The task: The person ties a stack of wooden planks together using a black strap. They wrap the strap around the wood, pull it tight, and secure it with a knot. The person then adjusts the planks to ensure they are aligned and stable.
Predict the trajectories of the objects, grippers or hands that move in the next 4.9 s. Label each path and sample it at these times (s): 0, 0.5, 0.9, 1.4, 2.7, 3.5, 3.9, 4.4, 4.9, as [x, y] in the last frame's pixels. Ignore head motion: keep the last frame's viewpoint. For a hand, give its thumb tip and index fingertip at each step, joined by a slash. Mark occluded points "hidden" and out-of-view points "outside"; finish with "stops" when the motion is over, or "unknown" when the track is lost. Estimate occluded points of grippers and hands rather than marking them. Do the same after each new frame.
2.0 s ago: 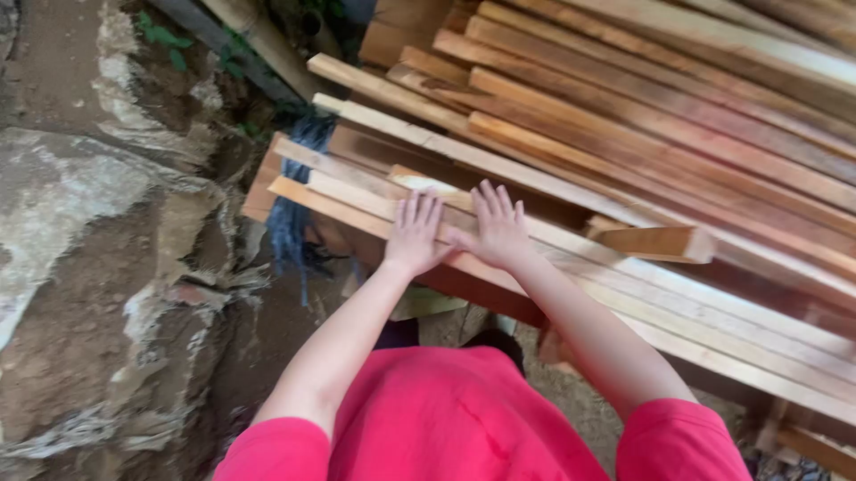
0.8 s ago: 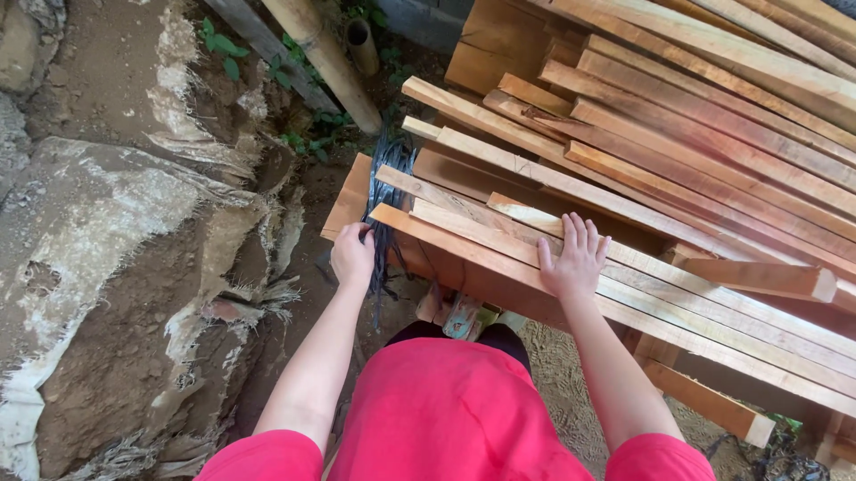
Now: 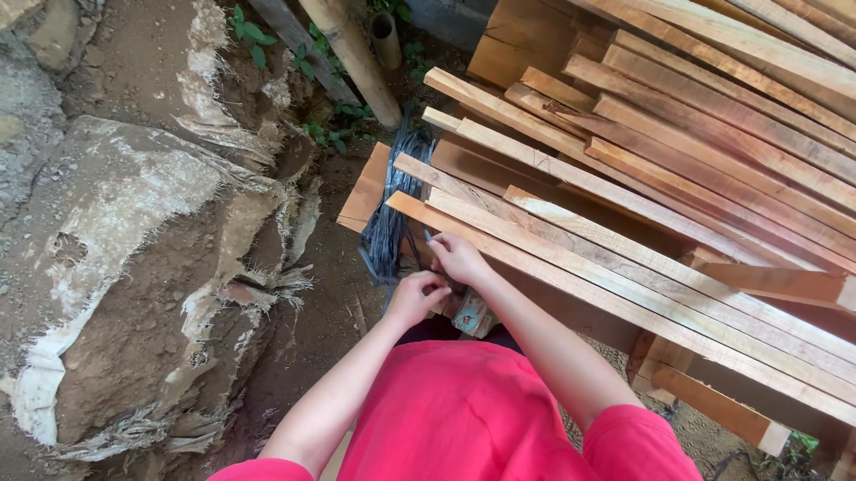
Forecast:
black plastic strap: [433, 262] [490, 256] [647, 254] [698, 276] [691, 301] [696, 306] [698, 295] [710, 269] [685, 263]
left hand: [447, 293]/[446, 288] [495, 339]/[492, 334] [596, 321]/[594, 317] [658, 298]/[635, 265] [609, 298]/[611, 297] [671, 341]/[664, 344] [721, 334]/[712, 349] [759, 298]/[748, 309] [705, 267]/[704, 254]
right hand: [431, 245]/[428, 246] [495, 262]/[491, 267] [632, 243]/[625, 240] [698, 257]/[698, 263] [650, 260]/[646, 263] [700, 247]/[687, 242] [696, 248]/[679, 249] [691, 248]/[689, 267] [711, 269]/[702, 271]

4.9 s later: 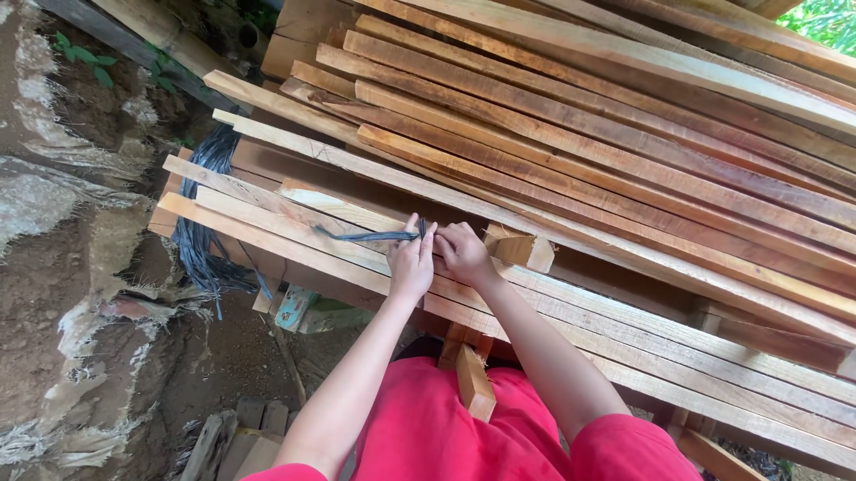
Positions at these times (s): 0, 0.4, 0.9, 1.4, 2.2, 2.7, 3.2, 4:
black plastic strap: [415, 235] [419, 226] [436, 241] [426, 248] [434, 242] [442, 234] [438, 242] [436, 247]
left hand: [432, 236]/[439, 224] [437, 227]/[441, 223] [414, 243]/[404, 235] [426, 244]/[432, 249] [435, 247]/[432, 246] [448, 230]/[445, 231] [416, 228]/[414, 227] [444, 246]/[444, 242]
right hand: [438, 238]/[435, 242] [430, 257]/[436, 255] [438, 239]/[441, 252] [434, 232]/[434, 243] [449, 239]/[451, 209] [443, 241]/[440, 237] [442, 237]/[444, 250] [442, 235]/[447, 231]

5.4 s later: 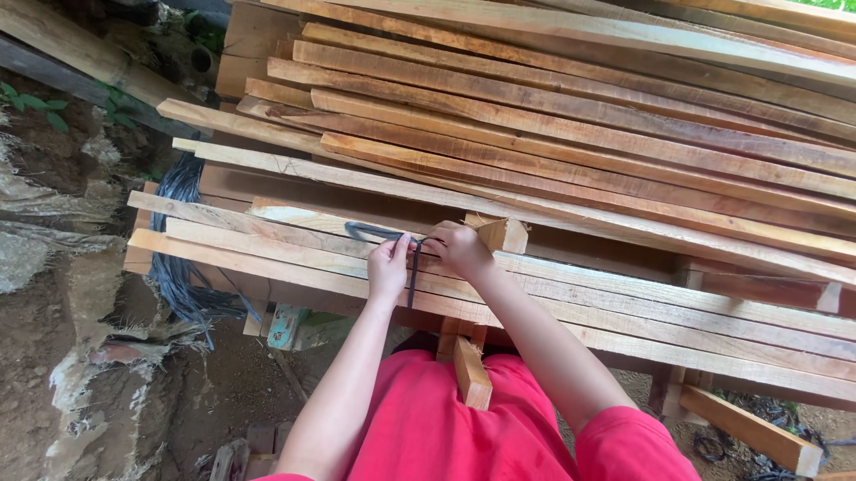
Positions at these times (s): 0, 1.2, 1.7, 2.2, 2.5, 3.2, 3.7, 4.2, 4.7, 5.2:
black plastic strap: [415, 250] [427, 234] [430, 238] [430, 254] [437, 254] [437, 248] [421, 232] [423, 234] [428, 260] [427, 250]
left hand: [407, 236]/[415, 244] [421, 237]/[426, 255] [432, 242]/[430, 263] [426, 262]/[423, 264] [430, 261]/[424, 263] [430, 266]/[428, 263] [421, 194]/[427, 218] [420, 237]/[422, 261] [429, 271]/[426, 274] [425, 264]/[427, 273]
right hand: [427, 242]/[430, 242] [427, 209]/[432, 222] [429, 210]/[434, 219] [430, 209]/[437, 216] [431, 209]/[438, 222] [423, 232]/[427, 238] [428, 224]/[427, 227] [426, 224]/[424, 229] [417, 218]/[413, 231] [424, 218]/[422, 232]

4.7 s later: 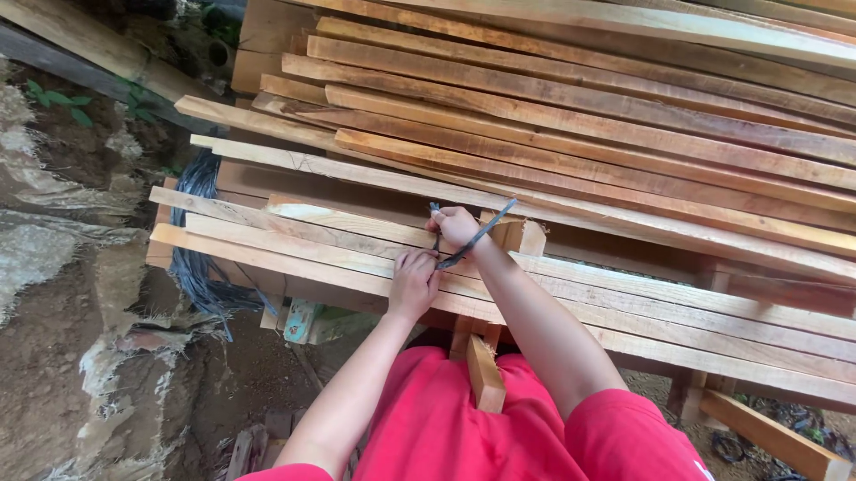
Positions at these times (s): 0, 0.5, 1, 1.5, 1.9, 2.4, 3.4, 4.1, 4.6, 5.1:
black plastic strap: [440, 257] [439, 246] [430, 232] [434, 232] [425, 244] [430, 250] [432, 221] [431, 225] [433, 223] [425, 226]
left hand: [440, 268]/[437, 272] [437, 261]/[438, 270] [426, 194]/[433, 214] [435, 235]/[437, 260] [446, 258]/[416, 212] [432, 237]/[439, 229] [437, 225]/[434, 235] [434, 230]/[426, 234] [434, 229]/[427, 234] [427, 217]/[421, 224]

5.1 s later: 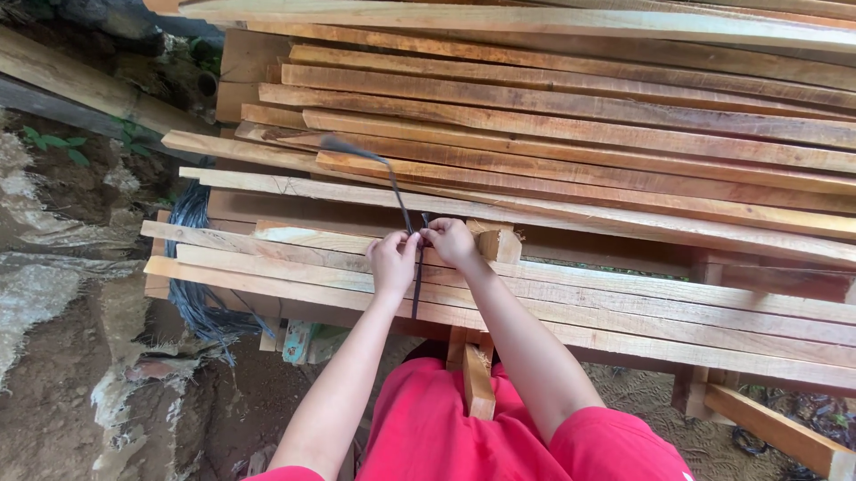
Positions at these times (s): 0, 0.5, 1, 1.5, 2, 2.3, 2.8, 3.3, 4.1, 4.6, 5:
left hand: [418, 235]/[413, 241] [421, 215]/[417, 219] [413, 239]/[419, 232] [422, 239]/[420, 237] [422, 240]/[421, 239] [421, 243]/[420, 242] [422, 239]/[421, 238] [422, 240]/[421, 241] [425, 237]/[424, 237] [426, 229]/[424, 237] [421, 220]/[419, 223]
right hand: [421, 234]/[422, 233] [422, 236]/[421, 244] [424, 235]/[422, 241] [426, 231]/[424, 241] [427, 240]/[424, 230] [429, 239]/[426, 237] [429, 245]/[431, 246] [428, 251]/[433, 245] [433, 241]/[429, 237] [434, 241]/[440, 243] [432, 260]/[437, 263]

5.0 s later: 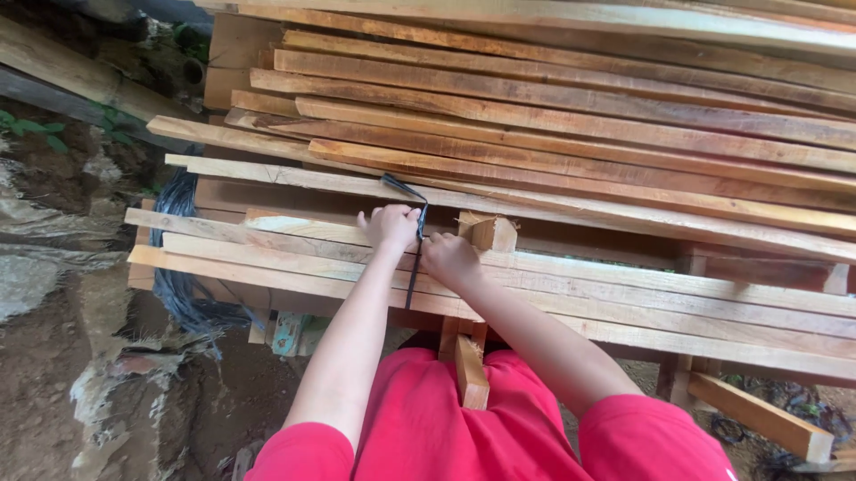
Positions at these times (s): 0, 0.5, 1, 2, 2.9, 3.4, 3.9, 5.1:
left hand: [415, 212]/[413, 215] [417, 214]/[412, 217] [421, 211]/[417, 213] [420, 215]/[416, 218] [422, 214]/[419, 217] [423, 215]/[419, 217] [420, 215]/[415, 217] [428, 264]/[407, 240]
right hand: [426, 252]/[432, 254] [426, 249]/[432, 253] [428, 257]/[429, 249] [430, 247]/[430, 241] [431, 243]/[428, 245] [428, 245]/[423, 256] [420, 238]/[415, 249] [433, 300]/[440, 250]

